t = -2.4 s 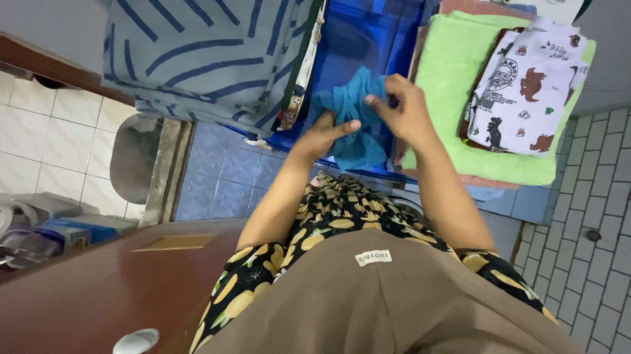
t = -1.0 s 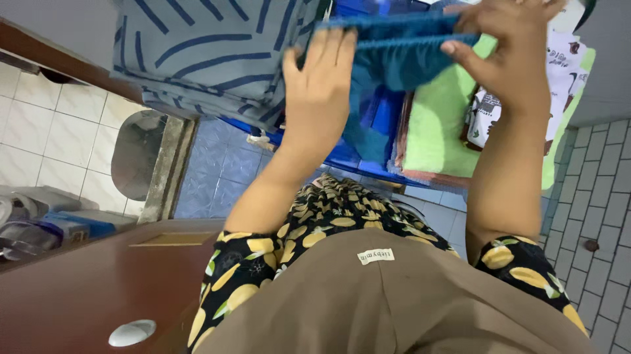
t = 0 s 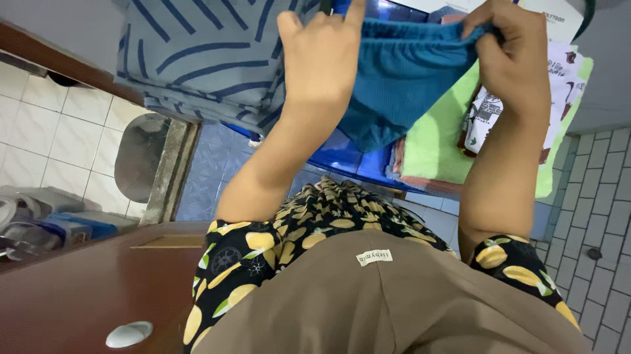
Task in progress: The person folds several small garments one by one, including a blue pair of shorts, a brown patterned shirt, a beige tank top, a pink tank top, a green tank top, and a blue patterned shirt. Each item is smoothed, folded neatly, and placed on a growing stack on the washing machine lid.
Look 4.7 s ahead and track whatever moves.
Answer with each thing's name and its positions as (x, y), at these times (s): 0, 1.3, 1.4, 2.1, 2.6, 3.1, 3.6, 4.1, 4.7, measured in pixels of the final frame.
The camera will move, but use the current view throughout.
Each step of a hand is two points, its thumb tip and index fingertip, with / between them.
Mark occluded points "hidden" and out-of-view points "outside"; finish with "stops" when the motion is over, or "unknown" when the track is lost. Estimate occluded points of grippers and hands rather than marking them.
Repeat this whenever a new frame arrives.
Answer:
blue shorts: (396, 79) (349, 88) (357, 92) (407, 63) (387, 117) (407, 67) (453, 66) (489, 41) (375, 99)
left hand: (338, 35)/outside (352, 8)/outside (368, 19)/(359, 8) (380, 28)/(359, 25) (390, 78)/(409, 77) (356, 102)/(364, 101) (365, 85)/(353, 66) (394, 30)/(379, 5) (342, 144)/(340, 135)
right hand: (490, 42)/(468, 33) (433, 46)/(455, 43) (386, 79)/(405, 50) (488, 32)/(498, 7) (415, 89)/(422, 80) (446, 29)/(469, 23) (525, 46)/(567, 17) (508, 56)/(533, 45) (415, 142)/(405, 122)

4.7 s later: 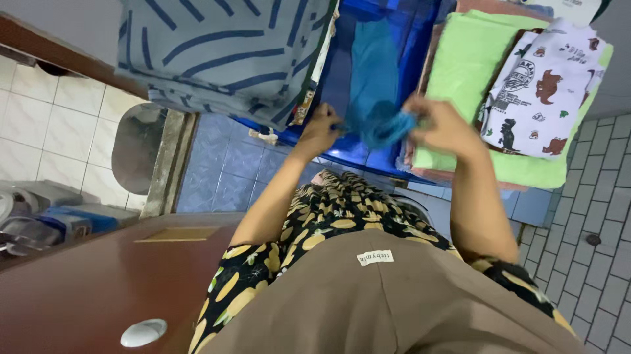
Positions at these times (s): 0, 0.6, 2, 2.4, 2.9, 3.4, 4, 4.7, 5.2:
blue shorts: (375, 84) (370, 57) (527, 32) outside (619, 0) stops
brown patterned shirt: hidden hidden (403, 228) (403, 228) (403, 228) (387, 252) (400, 227) (493, 181) (434, 32)
left hand: (341, 134)/(339, 124) (348, 95)/(350, 94) (522, 16)/(510, 10) (514, 3)/outside (516, 166)/(523, 160) (437, 206)/(443, 205) (452, 196)/(463, 190) (592, 88)/(593, 97) outside
right hand: (417, 134)/(406, 112) (369, 109)/(363, 82) (474, 80)/(487, 48) (499, 101)/(510, 75) (511, 227)/(520, 226) (433, 229)/(440, 225) (460, 214)/(464, 214) outside outside

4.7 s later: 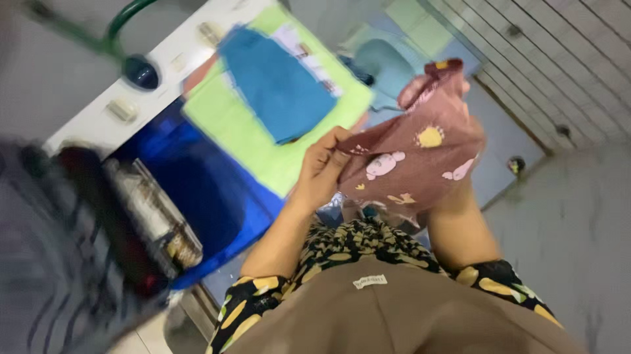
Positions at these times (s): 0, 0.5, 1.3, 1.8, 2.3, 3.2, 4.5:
brown patterned shirt: (414, 152) (254, 92) (293, 80) (290, 97) (294, 105) (285, 110) (279, 121)
left hand: (349, 151)/(359, 152) (45, 246)/(73, 230) (201, 152)/(155, 136) (176, 138)/(167, 143) (162, 166)/(148, 157) (185, 161)/(182, 154) (184, 177)/(187, 155)
right hand: (407, 126)/(419, 119) (197, 101)/(197, 97) (209, 68)/(190, 66) (197, 141)/(179, 112) (189, 125)/(206, 128) (197, 146)/(187, 149) (213, 155)/(182, 133)

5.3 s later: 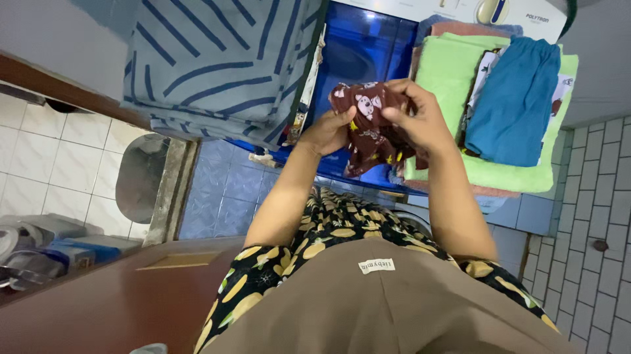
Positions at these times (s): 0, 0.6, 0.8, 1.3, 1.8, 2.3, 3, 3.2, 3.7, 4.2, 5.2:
brown patterned shirt: (373, 126) (377, 122) (377, 130) (389, 130) (373, 136) (376, 125) (370, 117) (359, 120) (358, 123) (359, 126) (371, 139)
left hand: (355, 109)/(374, 100) (373, 55)/(376, 67) (396, 69)/(393, 85) (404, 98)/(385, 62) (370, 110)/(378, 93) (337, 96)/(336, 91) (363, 91)/(361, 78) (360, 87)/(366, 81) (359, 101)/(354, 90) (364, 113)/(366, 100) (352, 142)/(382, 99)
right hand: (393, 102)/(395, 90) (408, 115)/(405, 102) (387, 116)/(388, 96) (418, 79)/(408, 76) (388, 122)/(384, 89) (428, 85)/(424, 71) (414, 84)/(407, 75) (403, 90)/(398, 75) (389, 98)/(386, 86) (388, 97)/(379, 89) (401, 92)/(391, 73)

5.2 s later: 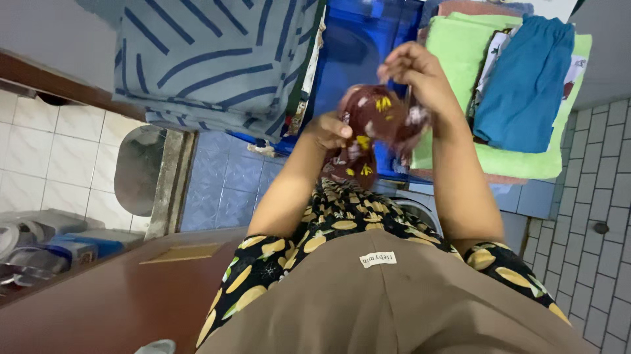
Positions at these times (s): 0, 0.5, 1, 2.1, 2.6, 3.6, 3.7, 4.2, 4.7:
brown patterned shirt: (367, 128) (410, 98) (496, 30) (387, 98) (369, 100) (362, 104) (363, 104) (368, 108) (387, 112)
left hand: (347, 132)/(378, 85) (377, 99)/(382, 89) (407, 27)/(423, 10) (377, 149)/(378, 136) (355, 141)/(356, 132) (345, 125)/(348, 122) (351, 125)/(355, 121) (357, 127)/(357, 125) (386, 123)/(383, 121)
right hand: (396, 77)/(385, 58) (578, 27)/(582, 14) outside (439, 104)/(424, 88) (416, 65)/(413, 46) (366, 120)/(375, 108) (366, 118)/(375, 112) (382, 122)/(380, 118) (402, 122)/(400, 122)

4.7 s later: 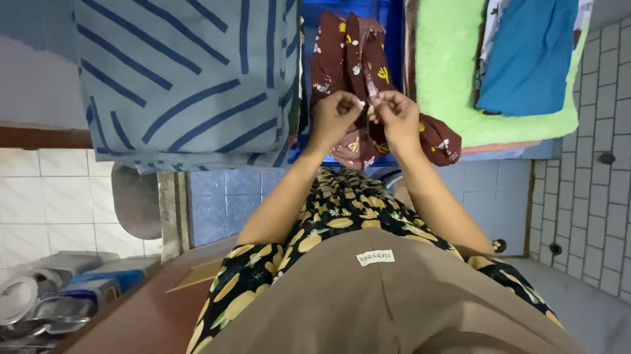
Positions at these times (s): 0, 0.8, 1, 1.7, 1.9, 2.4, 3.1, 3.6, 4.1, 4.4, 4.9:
brown patterned shirt: (360, 90) (360, 92) (355, 96) (342, 87) (339, 85) (341, 87) (339, 92) stops
left hand: (360, 103)/(357, 102) (361, 108)/(354, 109) (357, 113)/(352, 113) (335, 118)/(331, 110) (328, 102)/(327, 101) (331, 85)/(330, 83) (337, 93)/(335, 91) (336, 98)/(335, 95) (336, 96)/(333, 94) (343, 111)/(342, 107) (333, 77)/(333, 75)
right hand: (378, 99)/(376, 99) (375, 110)/(369, 109) (363, 116)/(363, 115) (343, 102)/(352, 96) (339, 91)/(348, 87) (343, 90)/(347, 85) (346, 98)/(346, 92) (352, 98)/(348, 99) (344, 105)/(345, 103) (357, 88)/(356, 80) (343, 86)/(346, 82)

